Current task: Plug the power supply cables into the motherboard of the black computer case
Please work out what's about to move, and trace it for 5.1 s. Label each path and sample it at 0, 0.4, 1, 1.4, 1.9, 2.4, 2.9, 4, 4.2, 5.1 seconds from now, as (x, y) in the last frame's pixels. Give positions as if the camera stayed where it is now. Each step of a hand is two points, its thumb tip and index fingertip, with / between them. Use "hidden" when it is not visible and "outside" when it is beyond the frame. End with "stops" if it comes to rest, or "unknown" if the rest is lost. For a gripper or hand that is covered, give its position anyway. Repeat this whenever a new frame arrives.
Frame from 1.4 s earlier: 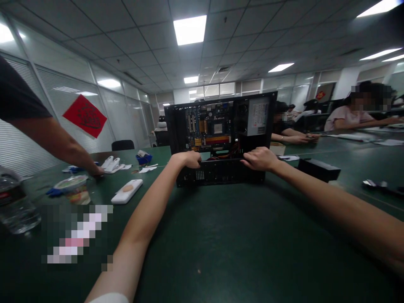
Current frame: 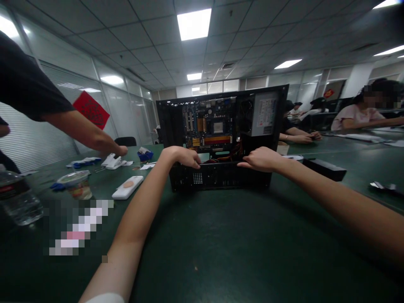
multicolored power supply cable bundle: (226, 156) (226, 156) (215, 156) (212, 156) (220, 150) (219, 147) (220, 151) (216, 147) (215, 146) (219, 155)
left hand: (198, 168)/(199, 168) (193, 161)/(194, 161) (99, 96)/(118, 114) (208, 136)/(200, 143) (212, 163)/(221, 147) (212, 155)/(216, 142) (212, 149)/(217, 132) (207, 141)/(209, 133) (206, 138)/(206, 132) (213, 150)/(216, 151)
right hand: (238, 165)/(250, 165) (238, 165)/(251, 165) (202, 161)/(204, 157) (206, 163)/(205, 164) (212, 142)/(220, 147) (211, 140)/(219, 145) (209, 141)/(215, 148) (209, 133)/(205, 131) (215, 129)/(206, 126) (228, 151)/(224, 151)

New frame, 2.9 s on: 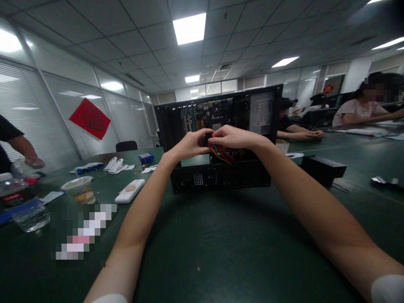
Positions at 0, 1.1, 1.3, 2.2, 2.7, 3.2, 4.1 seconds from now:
left hand: (211, 150)/(215, 134) (206, 143)/(207, 134) (205, 140)/(205, 134) (213, 151)/(216, 151) stops
right hand: (207, 142)/(213, 149) (207, 134)/(203, 133) (213, 131)/(204, 128) (227, 152)/(224, 151) (227, 154)/(225, 155) (221, 153)/(217, 152) (219, 152)/(217, 150)

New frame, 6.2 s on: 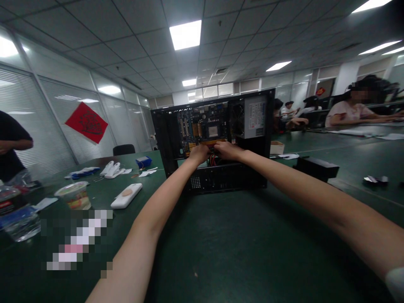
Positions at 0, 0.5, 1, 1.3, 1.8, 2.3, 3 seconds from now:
left hand: (210, 154)/(210, 154) (210, 155)/(210, 154) (211, 153)/(211, 154) (211, 153)/(211, 153) (212, 153)/(211, 154) (211, 153)/(210, 157) (200, 154)/(197, 162)
right hand: (216, 153)/(214, 152) (216, 154)/(215, 152) (216, 155)/(217, 152) (221, 153)/(217, 154) (222, 152)/(218, 153) (221, 150)/(223, 152) (240, 164)/(246, 165)

